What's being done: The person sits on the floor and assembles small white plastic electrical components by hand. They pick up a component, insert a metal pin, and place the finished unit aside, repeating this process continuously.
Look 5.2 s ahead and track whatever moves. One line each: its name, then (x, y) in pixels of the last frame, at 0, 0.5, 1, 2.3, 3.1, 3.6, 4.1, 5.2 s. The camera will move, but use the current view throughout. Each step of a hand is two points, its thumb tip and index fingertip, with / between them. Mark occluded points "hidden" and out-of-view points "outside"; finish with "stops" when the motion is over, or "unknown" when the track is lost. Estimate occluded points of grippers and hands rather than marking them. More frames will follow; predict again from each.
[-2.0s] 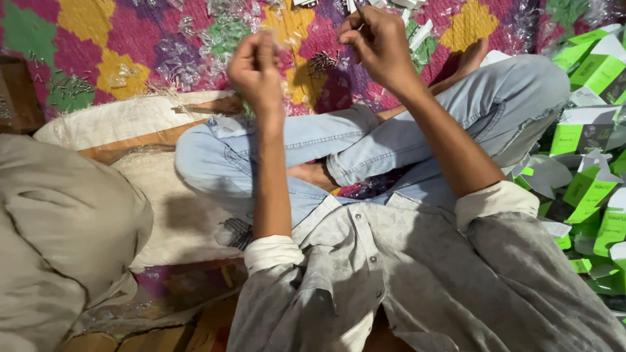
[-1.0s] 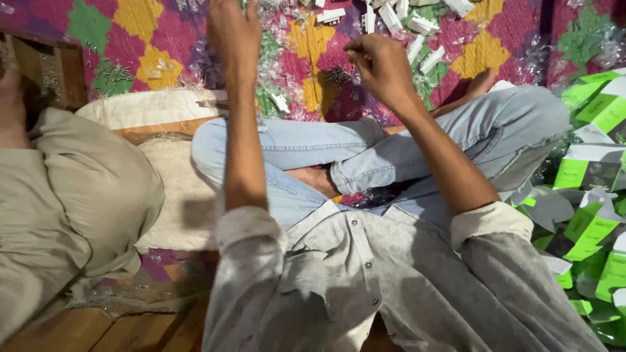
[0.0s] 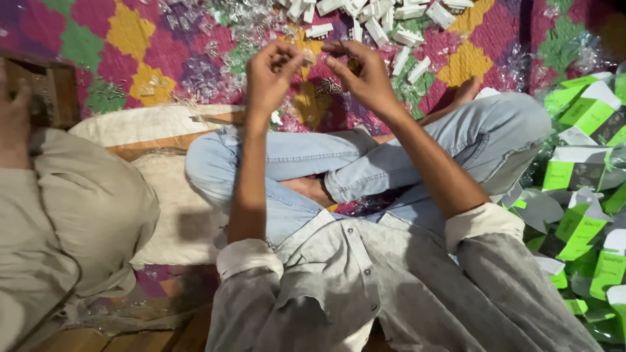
small yellow-handled screwdriver: (352, 63) (336, 59) (337, 64) (328, 62) (326, 65) (328, 68) hidden (336, 66)
small clear plastic piece: (306, 57) (306, 61) (317, 61) (298, 57) (306, 61) (308, 60) (315, 71) (308, 71)
left hand: (299, 52)/(298, 53) (303, 61)/(299, 62) (315, 65)/(313, 56) (294, 55)/(294, 51) (305, 62)/(303, 54) (298, 63)/(302, 55) (306, 65)/(309, 63) (304, 67)/(303, 62)
right hand: (329, 64)/(326, 56) (313, 62)/(316, 62) (318, 63)/(319, 64) (314, 68)/(314, 55) (313, 70)/(315, 64) (317, 68)/(322, 59) (358, 38)/(360, 31) (320, 67)/(318, 70)

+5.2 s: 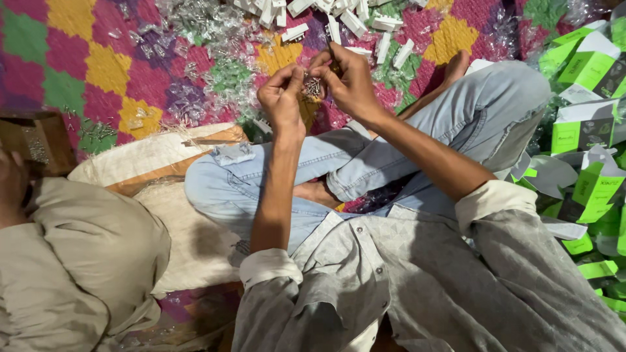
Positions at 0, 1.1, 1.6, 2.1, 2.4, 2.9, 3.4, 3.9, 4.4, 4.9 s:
small yellow-handled screwdriver: (334, 63) hidden (320, 86) (327, 71) (339, 63) (342, 64) (335, 63) (366, 41) (352, 53) (348, 64)
small clear plastic piece: (305, 72) (298, 86) (296, 80) (295, 64) (311, 60) (311, 66) (305, 73) (279, 72) hidden hidden
left hand: (300, 69)/(298, 64) (293, 78)/(295, 75) (290, 71)/(290, 68) (295, 60)/(284, 58) (309, 66)/(306, 59) (304, 72)/(299, 70) (298, 78)/(295, 76) (287, 76)/(286, 75) (209, 80)/(216, 78) (238, 56)/(232, 50)
right hand: (318, 67)/(316, 70) (311, 87)/(310, 91) (299, 84)/(304, 83) (307, 67)/(306, 60) (317, 60)/(318, 58) (318, 67)/(316, 64) (314, 69)/(313, 70) (340, 50)/(340, 50) (336, 54)/(334, 50) (335, 66)/(339, 68)

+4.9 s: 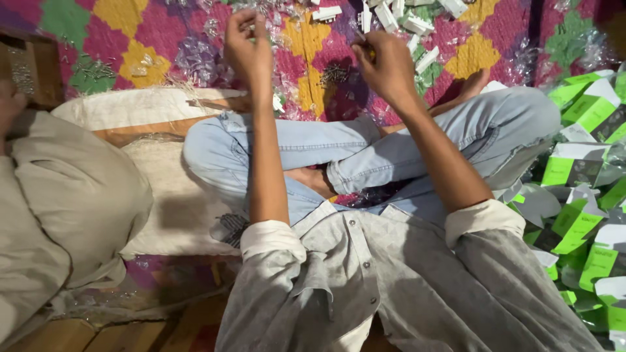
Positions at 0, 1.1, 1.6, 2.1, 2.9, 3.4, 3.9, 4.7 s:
small yellow-handled screwdriver: (369, 49) (375, 65) (357, 51) (361, 56) (350, 64) hidden hidden (368, 58)
small clear plastic piece: hidden (335, 56) (337, 48) (334, 61) (324, 48) (333, 58) stops
left hand: (259, 13)/(254, 5) (329, 51)/(329, 52) (331, 54)/(329, 48) (335, 66)/(329, 61) (319, 51)/(315, 43) (327, 57)/(323, 51) (332, 66)/(333, 62) (334, 61)/(334, 56)
right hand: (356, 47)/(359, 51) (352, 64)/(350, 52) (339, 52)/(343, 56) (339, 63)/(340, 58) (341, 61)/(337, 52) (342, 63)/(338, 58) (385, 20)/(376, 21) (344, 61)/(344, 60)

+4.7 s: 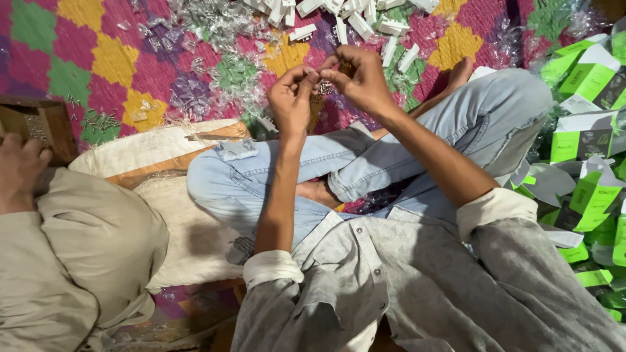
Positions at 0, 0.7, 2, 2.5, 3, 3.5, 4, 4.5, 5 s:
small yellow-handled screwdriver: (345, 65) (340, 67) (344, 63) (327, 81) (330, 77) (338, 69) (333, 75) (330, 83) (342, 60)
small clear plastic piece: (316, 72) (311, 71) (313, 78) (310, 94) (303, 87) (311, 79) (311, 88) (316, 94) hidden
left hand: (313, 73)/(313, 68) (303, 70)/(303, 65) (317, 82)/(314, 76) (308, 98)/(310, 94) (297, 85)/(298, 81) (304, 79)/(305, 79) (304, 86)/(301, 89) (311, 98)/(308, 97) (261, 76)/(256, 69)
right hand: (322, 71)/(323, 70) (319, 72)/(319, 71) (316, 71)/(325, 69) (312, 99)/(325, 94) (315, 96)/(326, 86) (316, 76)/(316, 71) (316, 91)/(319, 90) (322, 96)/(322, 91) (329, 69)/(330, 66)

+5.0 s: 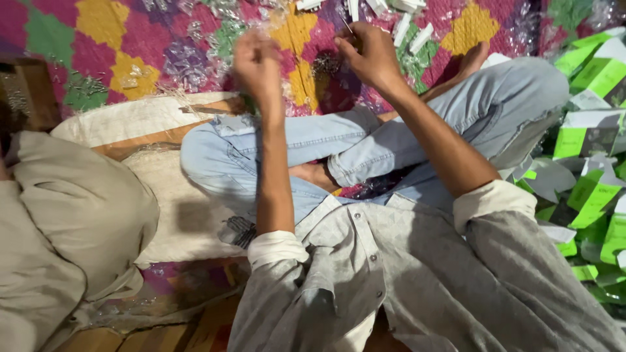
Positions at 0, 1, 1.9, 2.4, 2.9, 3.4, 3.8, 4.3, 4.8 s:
small yellow-handled screwdriver: (352, 34) (357, 33) (358, 30) (351, 37) (343, 43) (346, 45) (343, 51) hidden hidden
small clear plastic piece: hidden hidden (325, 34) (324, 37) (309, 34) (317, 36) (319, 39) (311, 42) (328, 49)
left hand: (265, 45)/(260, 38) outside (323, 39)/(317, 31) (321, 41)/(317, 35) (310, 37)/(304, 32) (318, 37)/(312, 29) (307, 42)/(312, 27) (310, 47)/(309, 41) (328, 51)/(328, 48)
right hand: (338, 43)/(338, 39) (345, 40)/(351, 40) (335, 36)/(332, 33) (333, 38)/(334, 34) (330, 43)/(325, 28) (333, 47)/(331, 36) (333, 49)/(337, 40) (347, 22)/(338, 16) (345, 42)/(346, 36)

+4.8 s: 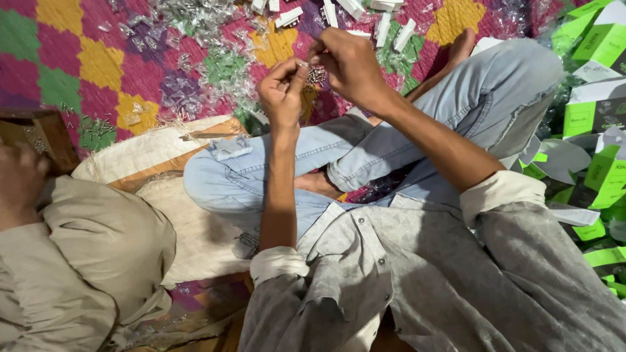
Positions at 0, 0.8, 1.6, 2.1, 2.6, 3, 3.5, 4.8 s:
left hand: (305, 66)/(304, 63) (294, 69)/(292, 62) (297, 73)/(298, 70) (297, 67)/(295, 68) (296, 65)/(301, 69) (293, 65)/(299, 64) (291, 63)/(292, 64) (238, 18)/(237, 7)
right hand: (318, 56)/(318, 50) (304, 62)/(300, 53) (302, 70)/(300, 67) (303, 69)/(302, 67) (304, 64)/(304, 65) (305, 59)/(308, 57) (302, 59)/(303, 58) (321, 57)/(326, 52)

